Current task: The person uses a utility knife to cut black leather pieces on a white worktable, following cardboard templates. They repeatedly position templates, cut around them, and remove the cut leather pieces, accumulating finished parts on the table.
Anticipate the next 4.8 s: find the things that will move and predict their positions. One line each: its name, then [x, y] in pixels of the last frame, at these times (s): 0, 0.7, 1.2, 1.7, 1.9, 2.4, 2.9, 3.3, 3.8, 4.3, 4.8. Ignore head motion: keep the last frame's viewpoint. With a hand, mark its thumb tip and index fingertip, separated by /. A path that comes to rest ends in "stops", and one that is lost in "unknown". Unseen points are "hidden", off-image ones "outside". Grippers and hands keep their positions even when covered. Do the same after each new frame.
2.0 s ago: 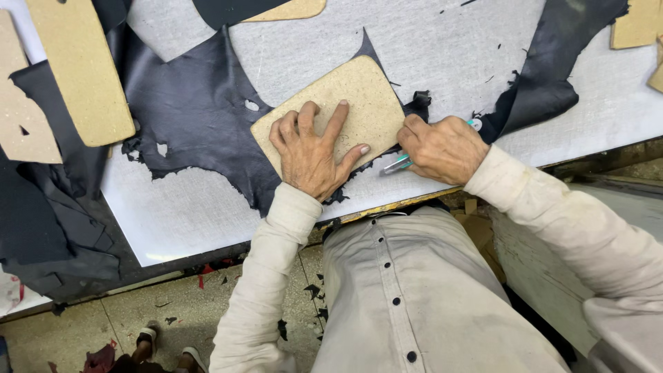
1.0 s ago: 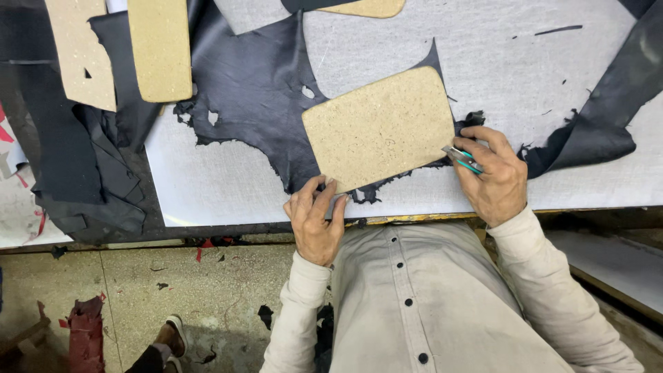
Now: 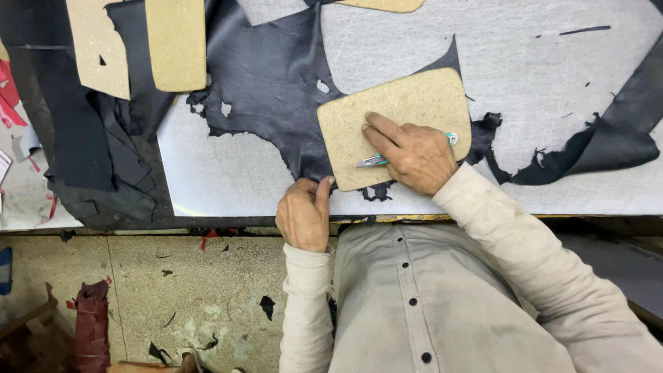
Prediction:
rounded rectangular cardboard template: [395, 128] [394, 135] [399, 140] [399, 140] [399, 140] [399, 140] [399, 141] [399, 143] [408, 143] [422, 147] [415, 144]
teal utility knife: [381, 160] [378, 163] [377, 165] [378, 166] [379, 168] [379, 171] [394, 176] [478, 181] [483, 181] [487, 185] [490, 183]
ragged black leather hide with holes: [269, 85] [274, 94] [277, 100] [284, 111] stops
left hand: [333, 177]/[318, 192] [329, 185]/[325, 200] [339, 199]/[312, 183] [362, 218]/[359, 208] [361, 213]/[365, 199] [364, 214]/[363, 206] [352, 201]/[349, 188] [356, 207]/[352, 198] [359, 204]/[356, 197] [390, 228]/[374, 215] [366, 206]/[358, 194]
right hand: [392, 149]/[368, 129] [380, 156]/[362, 131] [356, 175]/[364, 133] [357, 176]/[365, 133] [358, 176]/[366, 134] [360, 180]/[364, 138] [376, 183]/[384, 142] [457, 178]/[468, 150] [462, 178]/[472, 148] [465, 181]/[475, 151] [468, 180]/[478, 148]

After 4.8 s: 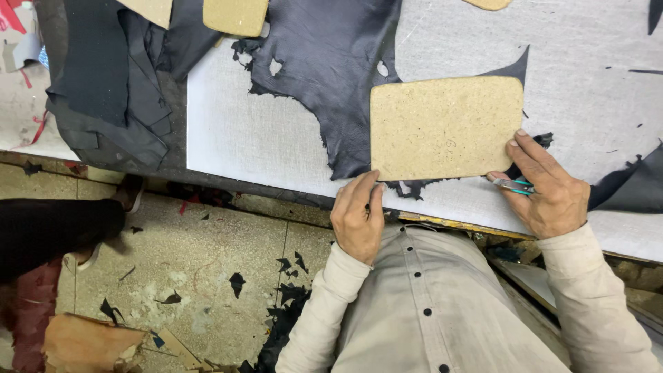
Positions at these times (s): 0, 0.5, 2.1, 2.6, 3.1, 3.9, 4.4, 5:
rounded rectangular cardboard template: [446, 128] [425, 129] [409, 111] hidden hidden [423, 128] [419, 136] [420, 129]
teal utility knife: [515, 185] [488, 188] [485, 198] [457, 194] [495, 196] [384, 82] [445, 93] [499, 92]
long ragged black leather strip: [637, 186] [637, 186] [600, 197] [592, 196] [649, 186] stops
left hand: [379, 186]/[373, 171] [361, 185]/[360, 176] [420, 132]/[415, 89] unknown
right hand: [491, 179]/[511, 146] [474, 179]/[492, 149] [491, 190]/[509, 180] [462, 203]/[475, 177] [483, 207]/[514, 185] [408, 94]/[395, 76] [379, 112]/[367, 91] [518, 111]/[505, 91]

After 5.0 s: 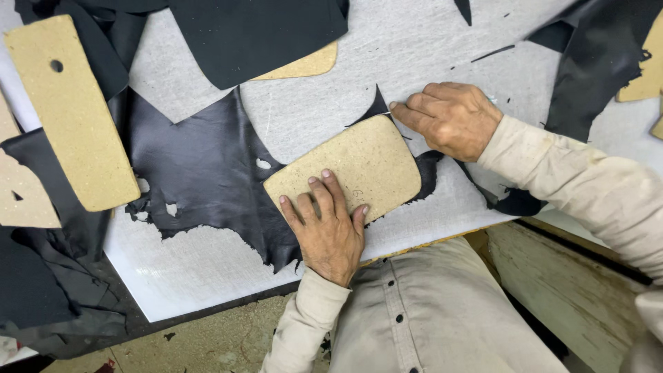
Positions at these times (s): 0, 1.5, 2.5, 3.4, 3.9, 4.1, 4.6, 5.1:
rounded rectangular cardboard template: [344, 176] [351, 170] [342, 176] [359, 179] [372, 169] [378, 170] [368, 177] [388, 220]
teal utility knife: [394, 111] [368, 233] [513, 155] [433, 263] [415, 279] [408, 285] [391, 299] [433, 246]
long ragged black leather strip: [580, 98] [580, 98] [585, 146] [539, 195] stops
left hand: [367, 207]/[325, 172] [316, 211]/[351, 149] [302, 220]/[345, 159] [318, 225]/[358, 155] [341, 147]/[393, 133] [345, 148]/[399, 131] [337, 160]/[388, 125] [371, 251]/[366, 195]
right hand: [419, 118]/[398, 108] [385, 247]/[366, 236] [469, 177]/[457, 166] [421, 255]/[430, 241] [287, 207]/[286, 193] [294, 203]/[296, 195] [386, 300]/[389, 284] [404, 238]/[426, 213]

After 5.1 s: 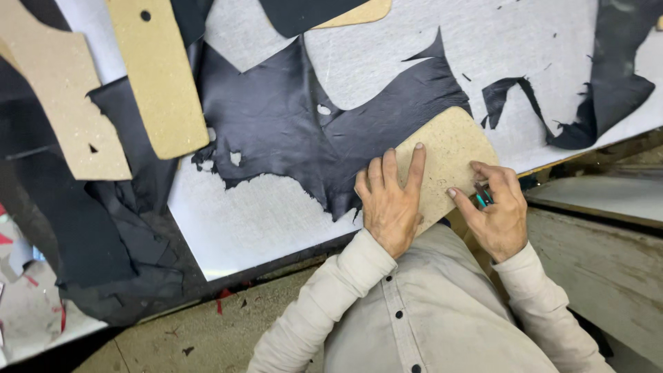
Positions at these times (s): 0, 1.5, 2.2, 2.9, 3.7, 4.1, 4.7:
rounded rectangular cardboard template: [440, 166] [259, 140] stops
teal utility knife: [483, 196] [488, 127] [440, 125] [487, 101] [436, 55] [434, 47] [460, 36]
rectangular black leather piece: [399, 116] [420, 118] [385, 152] [396, 123] [391, 109] [396, 107] [404, 96]
left hand: [419, 209]/[418, 143] [364, 157]/[314, 112] [339, 145]/[353, 151] [344, 125]/[350, 145] [433, 141]/[384, 96] [437, 148]/[389, 98] [465, 150]/[437, 76]
right hand: [452, 193]/[474, 164] [463, 128]/[470, 113] [415, 121]/[411, 129] [455, 83]/[453, 94] [414, 61]/[428, 44] [407, 61]/[420, 47] [435, 50]/[442, 36]

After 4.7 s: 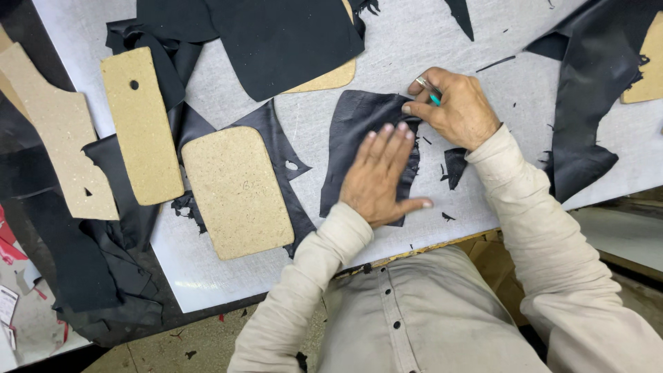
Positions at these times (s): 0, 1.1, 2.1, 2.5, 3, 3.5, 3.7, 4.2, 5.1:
rounded rectangular cardboard template: [237, 193] [236, 185] [376, 162] [376, 161] [377, 180] [453, 112] [456, 111] [456, 111] [499, 68]
teal utility knife: [431, 94] [405, 199] [435, 203] [424, 213] [435, 212] [486, 145] [472, 192] [476, 199] [478, 155]
rectangular black leather piece: [371, 153] [371, 156] [361, 99] [361, 99] [361, 99] [372, 158] stops
left hand: [434, 203]/[409, 131] [269, 227]/[194, 222] [348, 202]/[326, 173] [337, 174]/[319, 154] [355, 174]/[328, 151] [347, 160]/[329, 154] [338, 161]/[321, 152] [333, 162]/[326, 179] [431, 188]/[396, 138]
right hand: [406, 106]/[414, 93] [387, 202]/[396, 158] [420, 201]/[428, 177] [407, 212]/[417, 181] [406, 193]/[406, 186] [471, 130]/[480, 107] [411, 169]/[399, 144] [385, 185]/[392, 147] [479, 144]/[509, 114]

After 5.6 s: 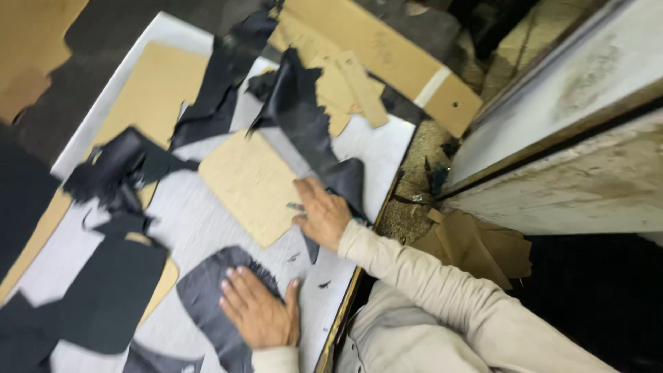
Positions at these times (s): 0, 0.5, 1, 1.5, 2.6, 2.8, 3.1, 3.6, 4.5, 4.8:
rounded rectangular cardboard template: [254, 186] [236, 199] [239, 200] [244, 261] [237, 301] [237, 301] [237, 302] [236, 301] [239, 298] [244, 295]
teal utility knife: [302, 209] [309, 212] [295, 191] [341, 268] [329, 312] [328, 314] [327, 318] [327, 318] [284, 257] [265, 247]
left hand: [289, 278]/[231, 268] [299, 260]/[239, 244] [268, 295]/[206, 293] [258, 346]/[222, 345] [263, 359]/[244, 351] [262, 361]/[245, 353] [260, 362]/[244, 355] [261, 362]/[246, 356] [281, 314]/[253, 272] [292, 314]/[264, 262]
right hand: [298, 219]/[301, 181] [275, 225]/[288, 183] [276, 206]/[289, 178] [309, 263]/[306, 256] [313, 320]/[296, 295] [313, 320]/[297, 295] [312, 321]/[295, 297] [313, 323]/[296, 296] [279, 264]/[275, 248] [275, 256]/[268, 241]

